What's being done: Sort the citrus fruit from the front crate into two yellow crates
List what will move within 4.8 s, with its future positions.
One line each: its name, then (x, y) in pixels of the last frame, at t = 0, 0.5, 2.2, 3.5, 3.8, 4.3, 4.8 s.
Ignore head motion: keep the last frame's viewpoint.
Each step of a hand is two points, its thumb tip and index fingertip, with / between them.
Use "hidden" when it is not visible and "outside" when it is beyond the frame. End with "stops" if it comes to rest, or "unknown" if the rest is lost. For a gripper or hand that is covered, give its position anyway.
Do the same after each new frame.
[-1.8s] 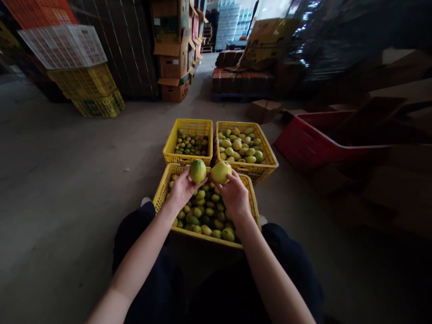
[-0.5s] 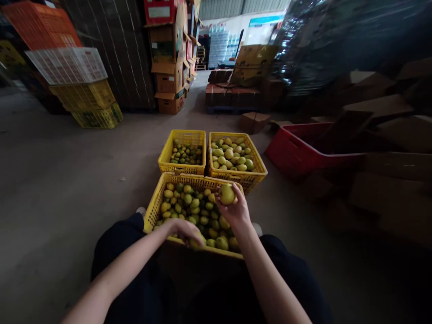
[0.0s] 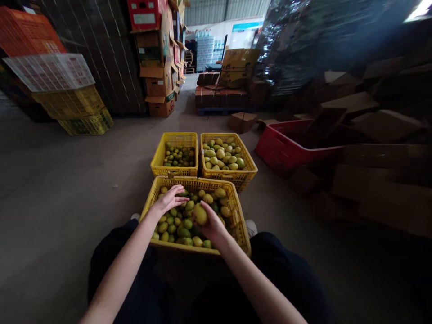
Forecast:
yellow-green lemon: (200, 215) (219, 181) hidden hidden hidden hidden hidden
yellow-green lemon with a dark mark: hidden hidden hidden (237, 200) (242, 199) (249, 196) (248, 203)
left hand: (181, 187)/(184, 186) (168, 187)/(171, 184) unknown
right hand: (200, 201)/(199, 206) (221, 170)/(219, 175) (219, 210)/(232, 211) (240, 194)/(234, 191) (248, 196)/(244, 190) (253, 194)/(254, 192) (245, 191)/(248, 191)

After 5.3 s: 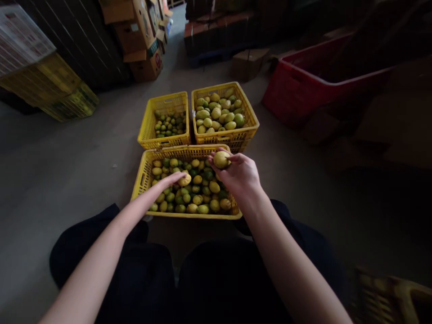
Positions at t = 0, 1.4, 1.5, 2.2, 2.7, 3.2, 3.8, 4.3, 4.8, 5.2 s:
yellow-green lemon with a dark mark: (221, 159) (158, 152) (157, 153) (165, 158) (160, 156) (165, 154) (169, 156) (166, 154) (165, 147) (164, 146)
pale yellow lemon: (184, 179) (102, 152) (102, 153) (105, 155) (110, 155) (118, 157) (107, 153) (107, 149) (109, 151) (85, 151)
left hand: (186, 173)/(186, 176) (136, 148)/(141, 142) (135, 148)/(141, 140) (140, 147)/(148, 142) (145, 148)/(153, 149) (145, 154)/(157, 152) (140, 149)/(151, 147) (139, 145)/(152, 151) (136, 143)/(147, 143) (152, 157)/(140, 142)
right hand: (228, 159)/(225, 145) (153, 159)/(164, 150) (153, 157)/(163, 151) (166, 141)/(166, 157) (151, 156)/(164, 155) (166, 139)/(160, 158) (171, 146)/(163, 152) (166, 144)/(162, 158) (159, 146)/(167, 143) (156, 155)/(166, 139)

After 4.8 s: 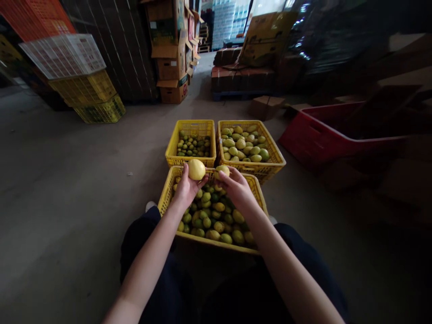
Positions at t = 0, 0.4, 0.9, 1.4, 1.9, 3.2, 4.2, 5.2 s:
yellow-green lemon with a dark mark: (222, 172) (223, 171) (222, 173) (218, 179) (209, 241) hidden hidden hidden
pale yellow lemon: (196, 170) (201, 171) (204, 173) (203, 178) (180, 175) (233, 160) hidden hidden
left hand: (189, 162)/(199, 163) (213, 180)/(199, 162) (201, 170)/(201, 163) (204, 172)/(205, 174) (177, 166)/(185, 171) (234, 151)/(234, 154) (183, 217)/(180, 215) (189, 214)/(188, 212)
right hand: (219, 171)/(222, 168) (215, 178)/(223, 165) (222, 177)/(223, 170) (219, 177)/(217, 174) (202, 235)/(209, 234) (226, 231)/(222, 221) (228, 222)/(226, 213) (233, 213)/(226, 206)

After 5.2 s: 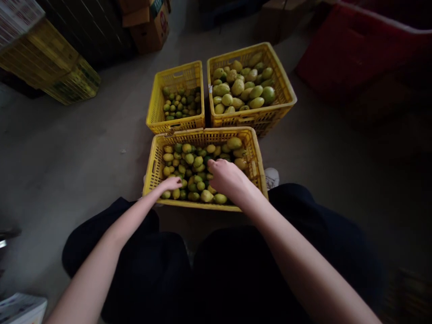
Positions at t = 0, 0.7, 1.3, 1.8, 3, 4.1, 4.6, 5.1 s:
large green lemon: hidden hidden hidden hidden (183, 163) (193, 133) (191, 134) (181, 138)
small yellowish lemon: hidden hidden hidden hidden (173, 140) (165, 139) (162, 134) (153, 135)
left hand: (181, 182)/(182, 180) (190, 187)/(191, 182) (190, 199)/(192, 190) (194, 202)/(197, 189) (171, 138)/(179, 134) (165, 150)/(162, 135) (151, 135)/(155, 125) (160, 136)/(164, 130)
right hand: (215, 177)/(209, 171) (224, 177)/(226, 174) (223, 180)/(222, 176) (221, 183)/(221, 174) (175, 177)/(185, 147) (185, 150)/(200, 118) (193, 135)/(195, 123) (190, 135)/(189, 133)

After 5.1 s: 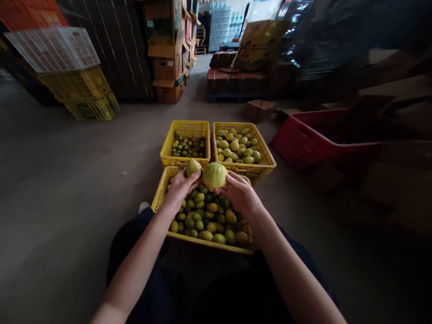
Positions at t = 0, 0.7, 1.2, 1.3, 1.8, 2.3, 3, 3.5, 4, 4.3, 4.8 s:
large green lemon: (215, 176) (210, 180) (214, 183) (213, 183) (212, 182) (212, 181) (223, 174) (226, 179) (230, 190) (225, 197) (219, 218)
small yellowish lemon: (193, 168) (192, 174) (195, 177) (194, 177) (195, 177) (198, 174) (203, 171) (197, 190) (202, 209) hidden hidden
left hand: (202, 171)/(200, 167) (199, 170)/(202, 169) (189, 161)/(203, 170) (188, 163)/(199, 171) (198, 167)/(208, 169) unknown
right hand: (225, 175)/(220, 173) (217, 174)/(209, 174) (214, 180)/(207, 178) (215, 179)/(208, 178) (218, 170)/(206, 175) (215, 171)/(205, 175) (213, 182)/(227, 164) (236, 170)/(223, 172) (235, 177)/(227, 178) (228, 183)/(223, 185) (218, 205)/(216, 209)

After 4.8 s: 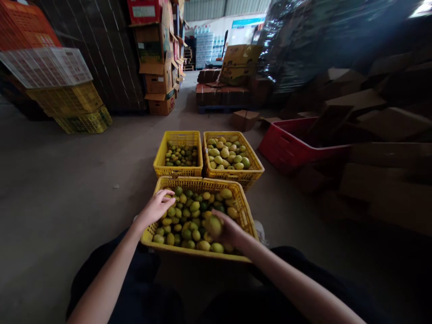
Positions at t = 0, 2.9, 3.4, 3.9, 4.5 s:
large green lemon: (214, 226) (214, 153) stops
large yellow lemon: hidden (227, 196) (232, 195) (226, 194) (215, 196)
small pale yellow lemon: hidden hidden hidden (195, 214) (200, 189)
left hand: (174, 198)/(175, 195) (211, 191)/(211, 199) unknown
right hand: (212, 212)/(210, 217) (221, 194)/(221, 192) (235, 187)/(230, 189) (229, 188)/(223, 187) (217, 185)/(210, 186)

